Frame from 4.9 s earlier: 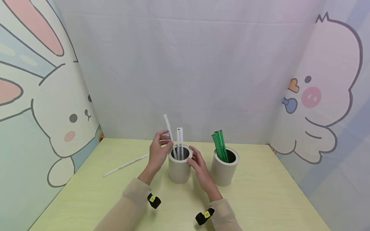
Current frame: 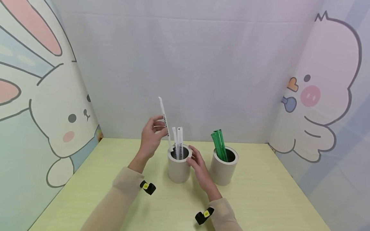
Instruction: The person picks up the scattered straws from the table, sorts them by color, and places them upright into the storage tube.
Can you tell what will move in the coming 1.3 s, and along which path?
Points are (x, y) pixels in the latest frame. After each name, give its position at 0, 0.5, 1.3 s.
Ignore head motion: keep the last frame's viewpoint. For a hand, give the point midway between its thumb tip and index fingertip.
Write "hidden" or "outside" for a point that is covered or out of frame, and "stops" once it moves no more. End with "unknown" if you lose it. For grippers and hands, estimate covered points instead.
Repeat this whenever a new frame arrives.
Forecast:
white paper-wrapped straw: (166, 125) (170, 133) (173, 144)
left hand: (165, 124) (169, 132) (169, 139)

